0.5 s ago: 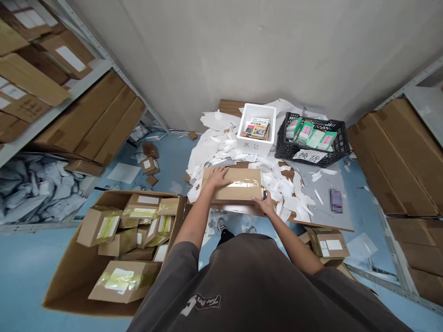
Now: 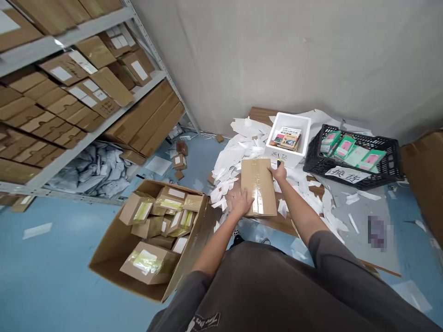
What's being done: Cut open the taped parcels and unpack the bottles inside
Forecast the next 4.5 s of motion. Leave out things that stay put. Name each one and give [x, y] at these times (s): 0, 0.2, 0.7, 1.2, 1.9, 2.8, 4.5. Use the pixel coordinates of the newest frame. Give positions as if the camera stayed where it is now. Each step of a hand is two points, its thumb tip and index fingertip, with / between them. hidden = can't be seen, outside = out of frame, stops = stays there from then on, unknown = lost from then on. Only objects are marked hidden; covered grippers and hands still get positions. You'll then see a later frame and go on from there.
taped brown cardboard box: [258, 187] [257, 189] [261, 187] [257, 192] [258, 197] [256, 195] [266, 201]
yellow and black utility knife: [278, 164] [281, 188] [288, 183] [287, 180] [304, 219] [299, 218] [302, 188]
left hand: [252, 198]/[245, 188] [244, 202]/[254, 190] [252, 210]/[268, 196] [269, 219]/[275, 196] [270, 223]/[274, 197] [274, 208]/[276, 183] [262, 206]/[257, 189]
right hand: [268, 168]/[277, 162] [269, 190]/[281, 184] [275, 194]/[285, 182] [275, 187]/[285, 177] [291, 213]/[297, 217] [299, 215]/[298, 220] [292, 186]/[299, 187]

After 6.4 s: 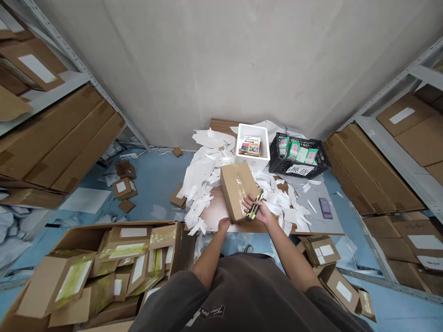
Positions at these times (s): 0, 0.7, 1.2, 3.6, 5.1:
yellow and black utility knife: [255, 207] [258, 193] [240, 173] [248, 184] hidden
left hand: [234, 213]/[232, 211] [233, 203]/[232, 176] [235, 203]/[233, 176] [236, 203]/[234, 177] [236, 207]/[232, 181]
right hand: [255, 202]/[250, 194] [254, 183]/[255, 187] [236, 170]/[240, 171] [243, 189]/[246, 189] unknown

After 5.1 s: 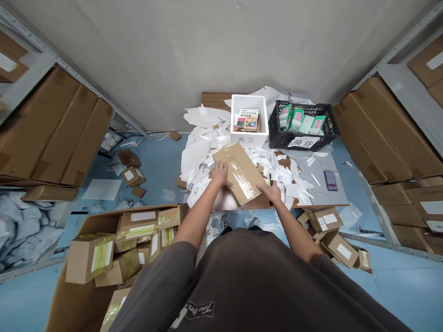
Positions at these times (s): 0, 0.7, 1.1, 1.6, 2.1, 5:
taped brown cardboard box: [240, 174] [241, 181] stops
yellow and black utility knife: hidden [271, 169] [272, 170] [287, 196] hidden hidden
left hand: [233, 187]/[226, 161] [257, 204]/[259, 184] [255, 203]/[260, 185] [255, 203]/[259, 181] [255, 204]/[259, 180] [240, 209]/[250, 192]

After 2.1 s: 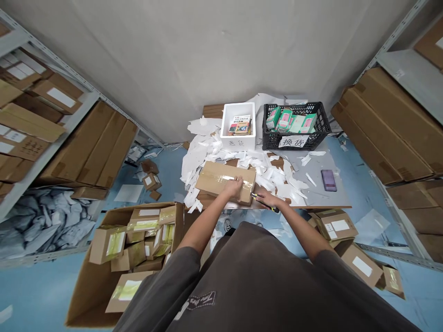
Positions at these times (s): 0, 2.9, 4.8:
left hand: [237, 202]/[244, 179] [223, 207]/[234, 191] [236, 208]/[239, 187]

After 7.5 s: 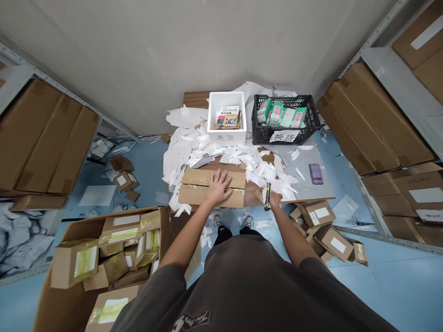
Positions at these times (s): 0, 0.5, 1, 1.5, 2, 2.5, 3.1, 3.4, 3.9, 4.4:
taped brown cardboard box: [213, 188] [216, 188] [202, 178] [192, 182] [197, 182] [203, 179] [202, 182] [199, 182] stops
left hand: [233, 191]/[232, 178] [245, 205]/[237, 185] [202, 214]/[209, 197] [170, 205]/[171, 197] [182, 203]/[179, 192] [197, 198]/[193, 184] [198, 212]/[195, 211] [193, 215]/[190, 214] [190, 218]/[188, 215] [187, 219]/[185, 216]
right hand: [267, 187]/[263, 193] [243, 180]/[245, 170] [215, 194]/[221, 185] [194, 195]/[209, 178] [209, 189]/[212, 176] [230, 185]/[231, 184] [215, 181]/[211, 175] [199, 168]/[192, 155] [184, 186]/[195, 174] [183, 186]/[193, 170]

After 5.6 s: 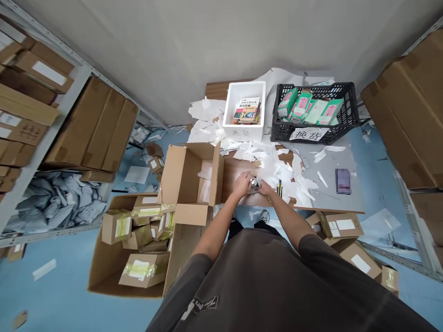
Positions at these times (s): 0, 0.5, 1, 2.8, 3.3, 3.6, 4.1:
pale blue bottle with silver cap: [254, 184] [253, 184] [252, 183] [255, 177] [258, 159] [258, 155] [259, 151]
small open bottle carton: [253, 188] [254, 188] [252, 189] hidden [247, 206] stops
white protective wrapping sheet: [261, 179] [265, 176] [267, 171] hidden hidden hidden hidden
right hand: [254, 187]/[256, 182] [265, 187]/[268, 175] [256, 182]/[255, 181] [258, 182]/[257, 170] [253, 164]/[260, 138] [249, 165]/[261, 129] [249, 164]/[271, 123]

